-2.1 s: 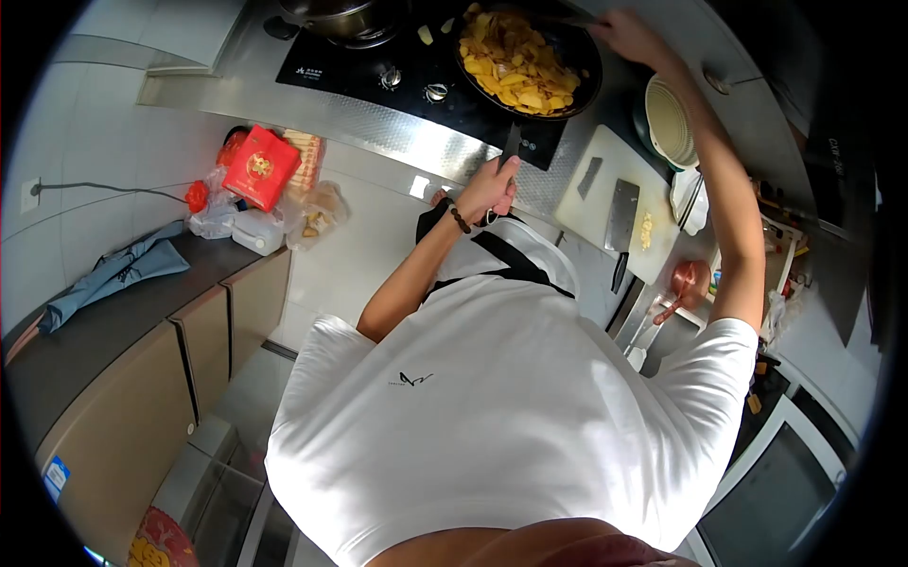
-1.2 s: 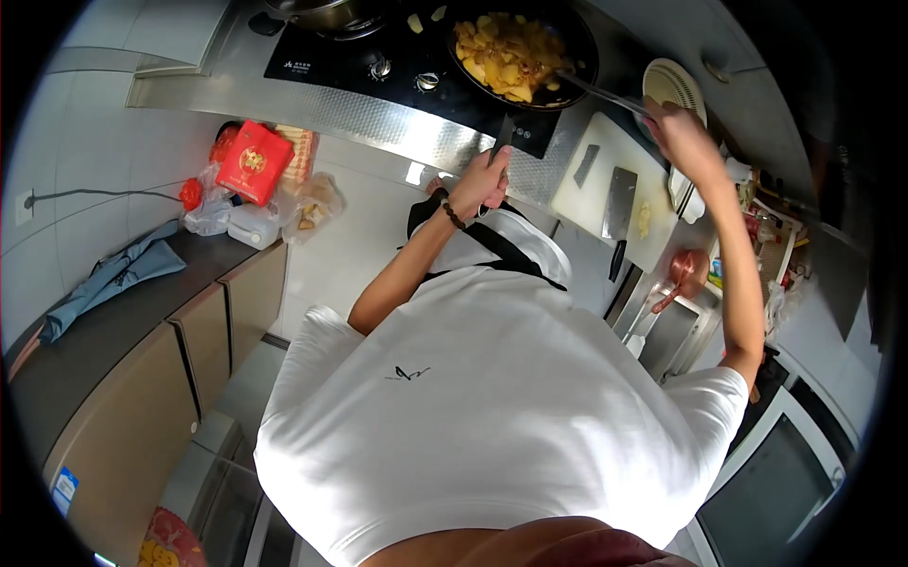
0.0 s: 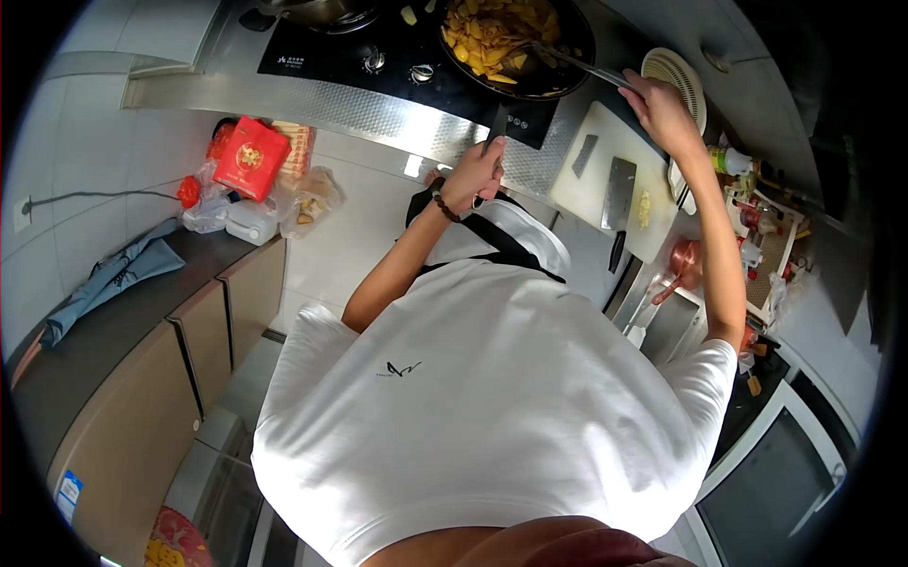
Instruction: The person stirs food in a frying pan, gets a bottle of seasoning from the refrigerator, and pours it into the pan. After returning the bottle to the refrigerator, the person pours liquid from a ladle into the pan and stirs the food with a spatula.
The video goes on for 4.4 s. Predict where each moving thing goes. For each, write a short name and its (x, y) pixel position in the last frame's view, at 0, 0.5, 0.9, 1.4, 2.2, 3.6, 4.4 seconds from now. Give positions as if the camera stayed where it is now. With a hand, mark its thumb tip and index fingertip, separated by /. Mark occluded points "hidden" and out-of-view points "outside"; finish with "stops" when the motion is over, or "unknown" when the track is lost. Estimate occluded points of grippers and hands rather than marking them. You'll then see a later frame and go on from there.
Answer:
metal spatula: (573, 62) (538, 68) (541, 52) (547, 69) (533, 35) outside (579, 59)
right hand: (627, 90)/(629, 74) (580, 92)/(587, 86) (572, 86)/(580, 94) (597, 107)/(604, 102) (575, 77)/(579, 64) (622, 1)/(637, 14) (652, 96)/(658, 90)

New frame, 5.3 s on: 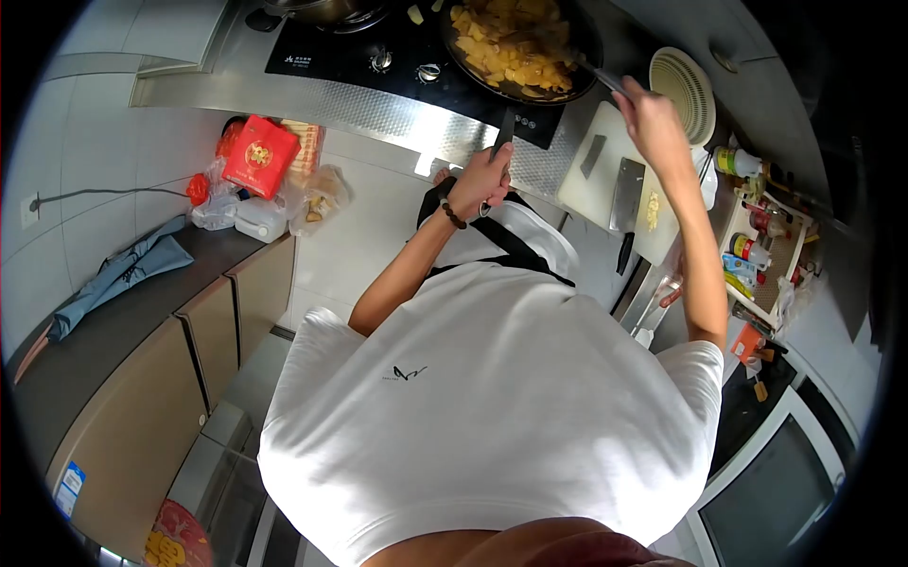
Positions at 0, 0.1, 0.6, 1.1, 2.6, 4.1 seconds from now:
black frying pan: (519, 45) (520, 46) (525, 42) (533, 42) (567, 67) (534, 45)
metal spatula: (585, 64) (586, 50) (594, 75) (607, 99) (629, 103) hidden
translucent red plastic ladle: (672, 289) (672, 289) (672, 289) (672, 289) (747, 306) (811, 279)
right hand: (614, 91)/(625, 92) (620, 82)/(630, 83) (639, 129)/(645, 112) (630, 158)/(638, 149) (688, 287)/(681, 285) (625, 103)/(623, 118)

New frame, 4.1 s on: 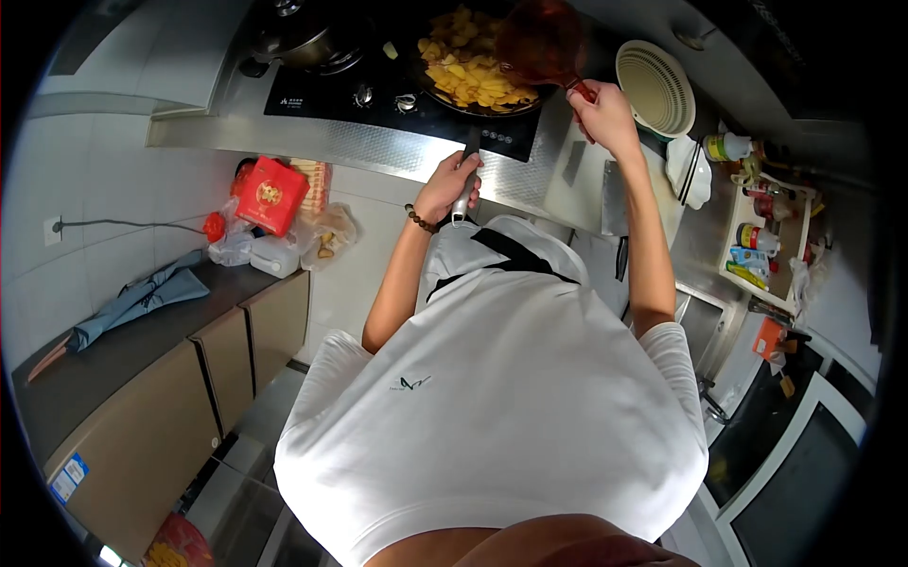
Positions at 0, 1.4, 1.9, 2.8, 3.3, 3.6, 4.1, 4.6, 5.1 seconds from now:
black frying pan: (481, 58) (477, 59) (473, 56) (469, 57) (468, 56) (467, 56) (476, 58) (498, 58) (514, 68)
translucent red plastic ladle: (543, 47) (543, 62) (537, 56) (533, 52) (533, 46) (537, 44) (574, 63) (720, 207) (704, 270)
right hand: (571, 93)/(574, 109) (567, 118)/(567, 128) (567, 112)/(565, 116) (567, 104)/(569, 109) (567, 98)/(568, 100) (567, 89)/(564, 102) (618, 124)/(600, 119) (719, 267)/(708, 253) (697, 288)/(689, 284)

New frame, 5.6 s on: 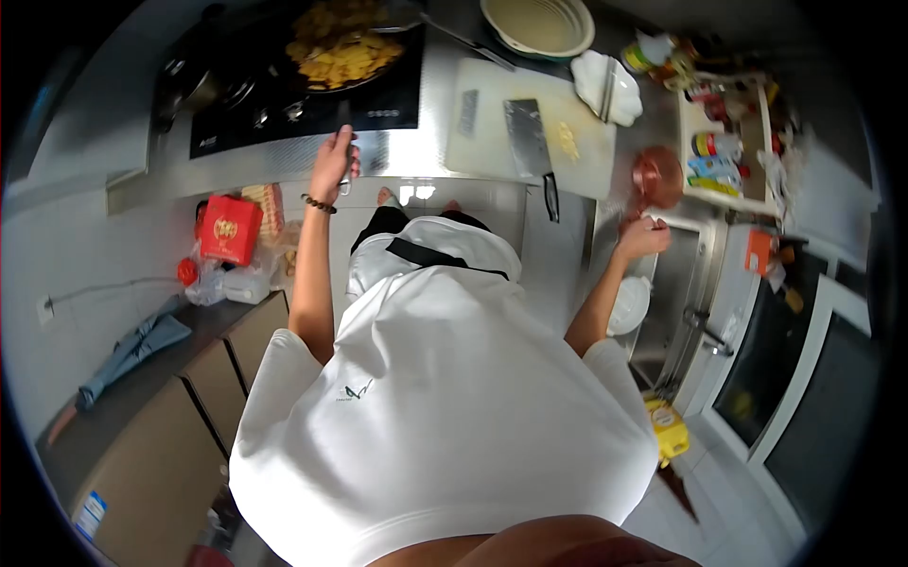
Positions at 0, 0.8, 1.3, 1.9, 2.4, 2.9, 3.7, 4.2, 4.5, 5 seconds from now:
black frying pan: (345, 43) (315, 42) stops
metal spatula: (448, 34) (465, 29) (462, 23) (454, 19) outside outside (407, 24) (412, 41) (416, 17) (435, 11)
left hand: (349, 126)/(356, 140) (341, 123)/(348, 143) (342, 124)/(351, 142) (341, 125)/(353, 140) (345, 124)/(355, 143) (342, 126)/(351, 145) (316, 126)/(323, 146) stops
right hand: (653, 218)/(656, 221) (475, 63)/(482, 56) (453, 12)/(467, 7) (426, 1)/(441, 11) outside outside (374, 18)/(358, 11) (390, 28)/(373, 21) (389, 30)/(370, 11) (379, 10)/outside

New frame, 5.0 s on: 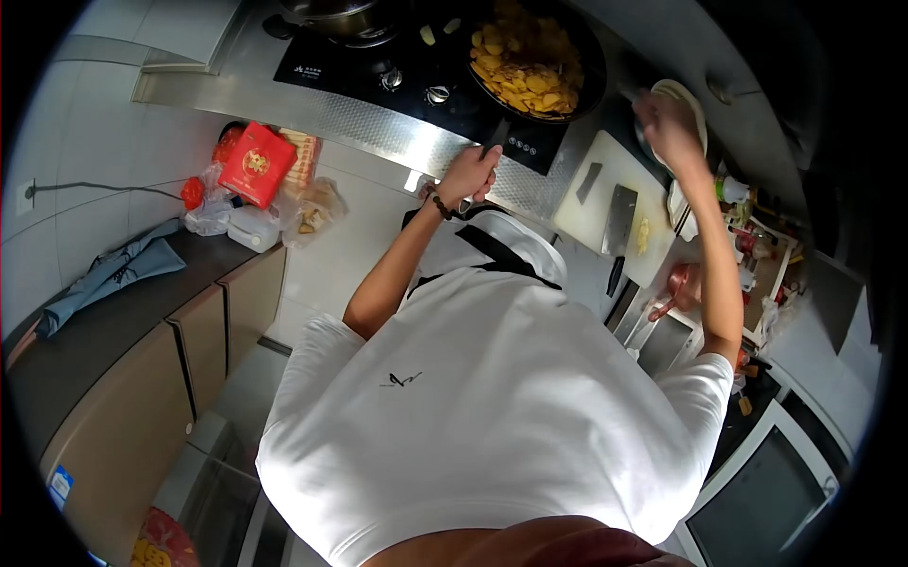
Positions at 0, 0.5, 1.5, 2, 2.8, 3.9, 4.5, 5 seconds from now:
metal spatula: (613, 84) (582, 18) (559, 41) (596, 75) (615, 93) (558, 85) (561, 87) (592, 100)
right hand: (641, 107)/(641, 93) (613, 28)/(624, 36) (583, 63)/(586, 56) (646, 105)/(640, 88) (670, 114)/(662, 97) (602, 119)/(601, 105) (620, 142)/(604, 107) (630, 128)/(630, 116)

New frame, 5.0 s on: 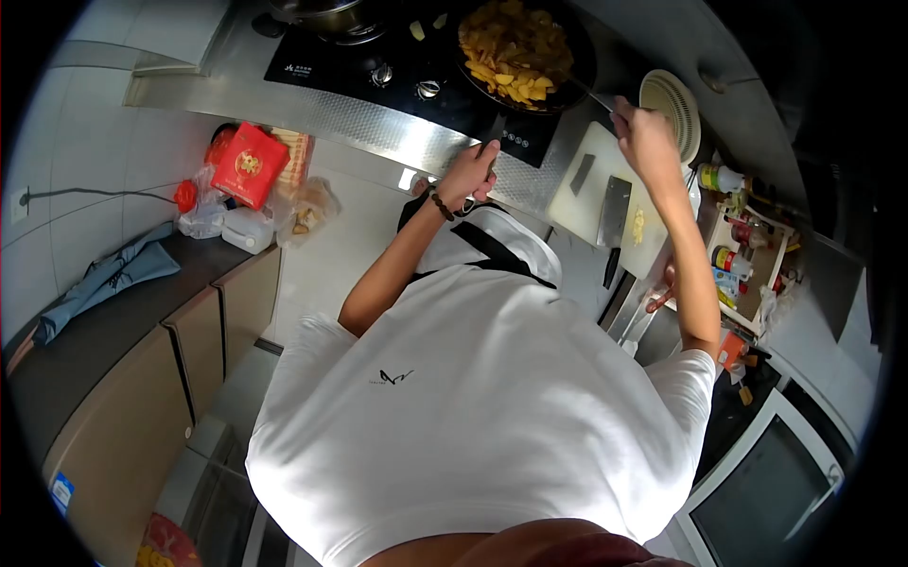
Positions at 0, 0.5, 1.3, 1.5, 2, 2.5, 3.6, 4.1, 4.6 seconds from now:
metal spatula: (583, 88) (610, 44) (567, 50) (568, 70) (586, 96) (571, 72) (552, 76) (578, 99) (571, 84)
right hand: (622, 115)/(622, 103) (640, 38)/(652, 46) (596, 70)/(598, 63) (624, 106)/(617, 88) (640, 125)/(630, 106) (596, 109)/(591, 81) (597, 122)/(589, 100) (628, 139)/(622, 117) (605, 129)/(601, 103)

